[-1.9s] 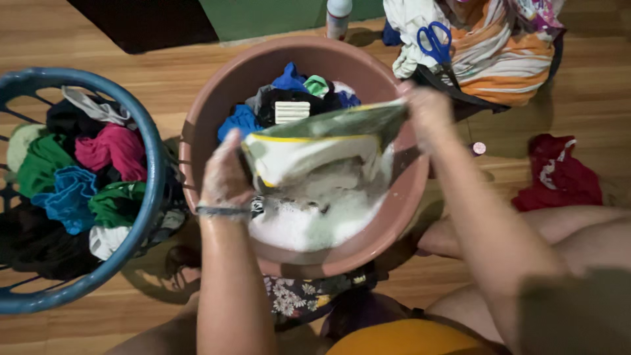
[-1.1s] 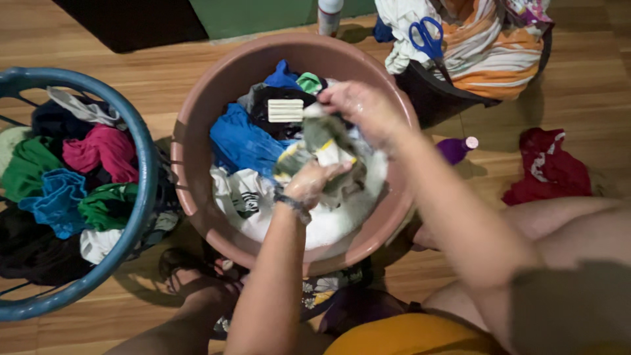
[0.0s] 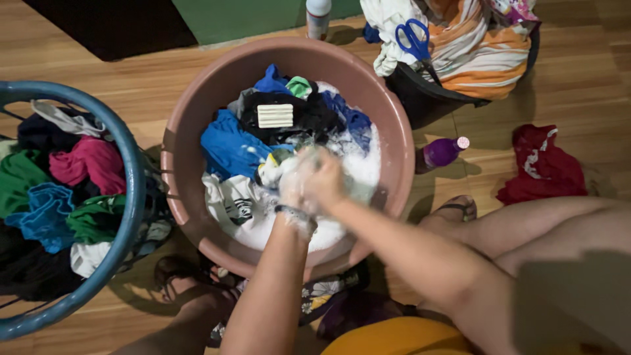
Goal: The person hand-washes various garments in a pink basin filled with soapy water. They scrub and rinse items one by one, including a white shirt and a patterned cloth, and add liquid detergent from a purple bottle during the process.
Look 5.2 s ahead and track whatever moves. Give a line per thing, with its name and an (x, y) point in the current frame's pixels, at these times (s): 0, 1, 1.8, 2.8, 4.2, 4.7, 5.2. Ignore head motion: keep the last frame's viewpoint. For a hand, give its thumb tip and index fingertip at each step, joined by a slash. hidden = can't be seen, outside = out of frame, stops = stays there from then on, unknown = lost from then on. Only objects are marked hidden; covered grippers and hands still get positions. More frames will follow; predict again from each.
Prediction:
green and white shirt with yellow stripes: (294, 173) (307, 139) (310, 171) (304, 155) (333, 158) (337, 150) (316, 146)
left hand: (302, 156)/(316, 158) (218, 131)/(280, 98) (296, 142)/(304, 140) (315, 157)/(321, 160) (263, 135)/(290, 137) (184, 147)/(266, 139) (121, 171)/(204, 123)
right hand: (305, 163)/(304, 159) (307, 210)/(308, 182) (327, 135)/(331, 142) (284, 162)/(295, 142) (391, 104)/(388, 91) (435, 101)/(440, 42) (440, 95)/(451, 53)

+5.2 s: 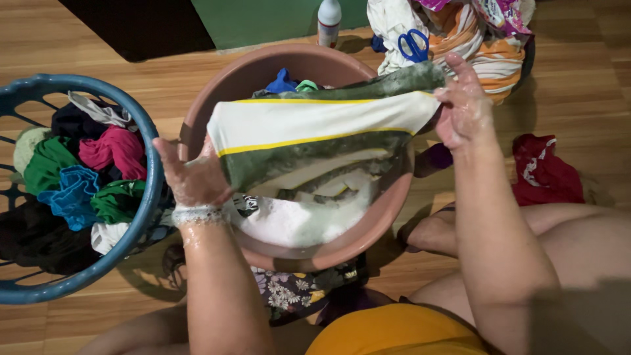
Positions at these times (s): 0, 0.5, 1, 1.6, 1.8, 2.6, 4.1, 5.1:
green and white shirt with yellow stripes: (320, 138) (313, 143) (289, 158) (325, 169) (322, 169) (294, 146) (317, 153) (319, 180)
left hand: (146, 149)/(219, 115) (143, 152)/(221, 116) (184, 131)/(261, 105) (310, 150)/(332, 154) (319, 148)/(324, 147) (241, 106)/(262, 105) (294, 130)/(304, 130) (312, 202)/(313, 203)
right hand: (437, 96)/(448, 57) (434, 91)/(434, 71) (334, 145)/(333, 100) (297, 165)/(293, 154) (320, 138)/(329, 134) (334, 160)/(332, 145) (323, 138)/(319, 131) (332, 230)/(329, 220)

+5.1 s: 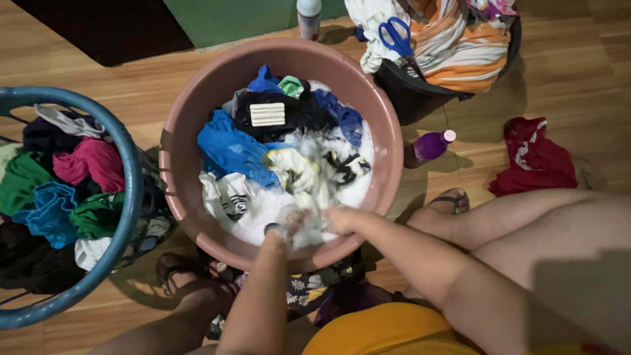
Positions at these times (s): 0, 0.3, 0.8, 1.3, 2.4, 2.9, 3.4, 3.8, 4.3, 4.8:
green and white shirt with yellow stripes: (311, 179) (313, 182) (305, 169) (304, 165) (327, 169) (322, 177) (284, 169) (277, 164) (275, 170) (310, 183)
left hand: (305, 203)/(305, 204) (294, 166)/(293, 169) (278, 144)/(282, 127) (264, 149)/(242, 127) (332, 166)/(326, 149) (327, 146)/(328, 158) (236, 125)/(245, 125) (237, 116)/(246, 118) (177, 135)/(187, 127) (292, 155)/(299, 155)
right hand: (327, 230)/(324, 219) (316, 184)/(318, 162) (328, 143)/(330, 124) (348, 136)/(341, 136) (340, 157)/(338, 154) (338, 187)/(332, 177) (347, 189)/(351, 180) (315, 219)/(315, 205) (360, 179)/(371, 158) (299, 157)/(299, 152)

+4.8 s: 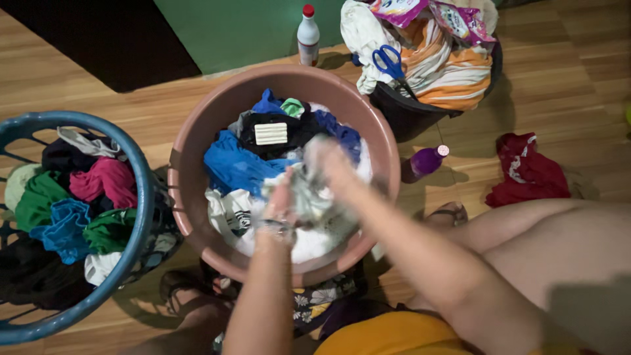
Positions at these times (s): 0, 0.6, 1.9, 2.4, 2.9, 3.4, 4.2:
green and white shirt with yellow stripes: (311, 192) (315, 181) (322, 181) (317, 179) (292, 159) (302, 186) (303, 192)
left hand: (293, 166)/(300, 167) (308, 170)/(312, 175) (311, 167)/(320, 171) (318, 185)/(325, 183) (265, 138)/(281, 129) (311, 163)/(320, 161) (275, 199)/(273, 207)
right hand: (300, 167)/(300, 163) (297, 186)/(297, 189) (341, 179)/(340, 158) (347, 130)/(339, 132) (342, 182)/(335, 167) (303, 166)/(306, 168) (319, 140)/(319, 144)

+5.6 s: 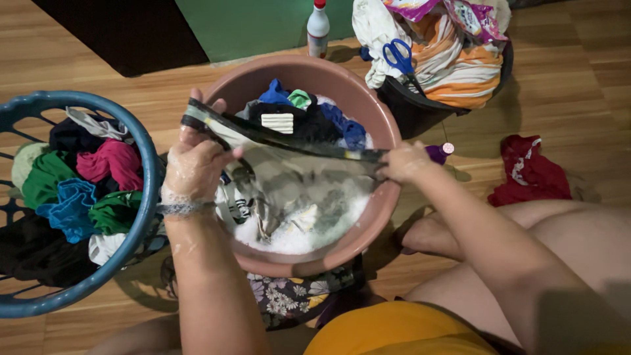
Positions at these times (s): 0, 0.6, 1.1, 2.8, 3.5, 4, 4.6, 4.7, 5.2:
green and white shirt with yellow stripes: (291, 173) (297, 170) (301, 163) (315, 188) (310, 191) (339, 166) (306, 196) (325, 190) (345, 167)
left hand: (219, 145)/(200, 93) (172, 132)/(222, 130) (179, 128)/(225, 128) (334, 163)/(339, 164) (329, 163)/(338, 168) (311, 143)/(315, 155) (325, 160)/(339, 163) (327, 158)/(342, 162) (337, 158)/(350, 156)
right hand: (377, 176)/(378, 162) (413, 92)/(399, 101) (431, 67)/(403, 73) (315, 138)/(318, 149) (318, 150)/(322, 161) (359, 116)/(356, 126) (324, 136)/(331, 153) (333, 128)/(340, 146) (374, 103)/(362, 108)

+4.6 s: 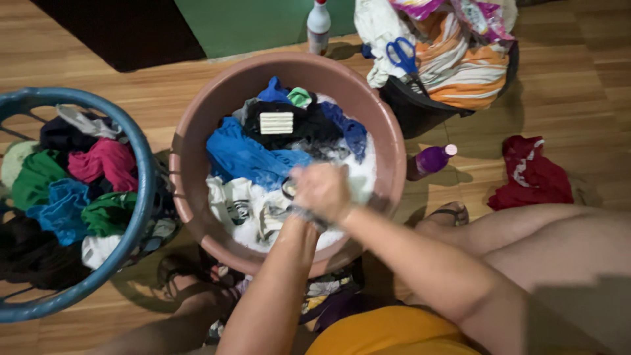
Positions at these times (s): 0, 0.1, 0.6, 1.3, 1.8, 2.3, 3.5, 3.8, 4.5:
green and white shirt with yellow stripes: (306, 197) (324, 191) (345, 169) (322, 154) (231, 152) (324, 156) (330, 157) (326, 163) (328, 171)
left hand: (325, 161)/(339, 164) (327, 159)/(341, 162) (337, 160)/(350, 157) (344, 136)/(343, 132) (180, 122)/(182, 131) (336, 183)/(309, 134) (312, 182)/(306, 159) (337, 193)/(322, 150) (328, 181)/(324, 158)
right hand: (323, 136)/(330, 154) (332, 128)/(340, 146) (374, 103)/(362, 108) (313, 180)/(326, 123) (321, 178)/(324, 164) (326, 151)/(325, 138) (354, 131)/(331, 131) (343, 144)/(326, 144) (353, 156)/(325, 157)

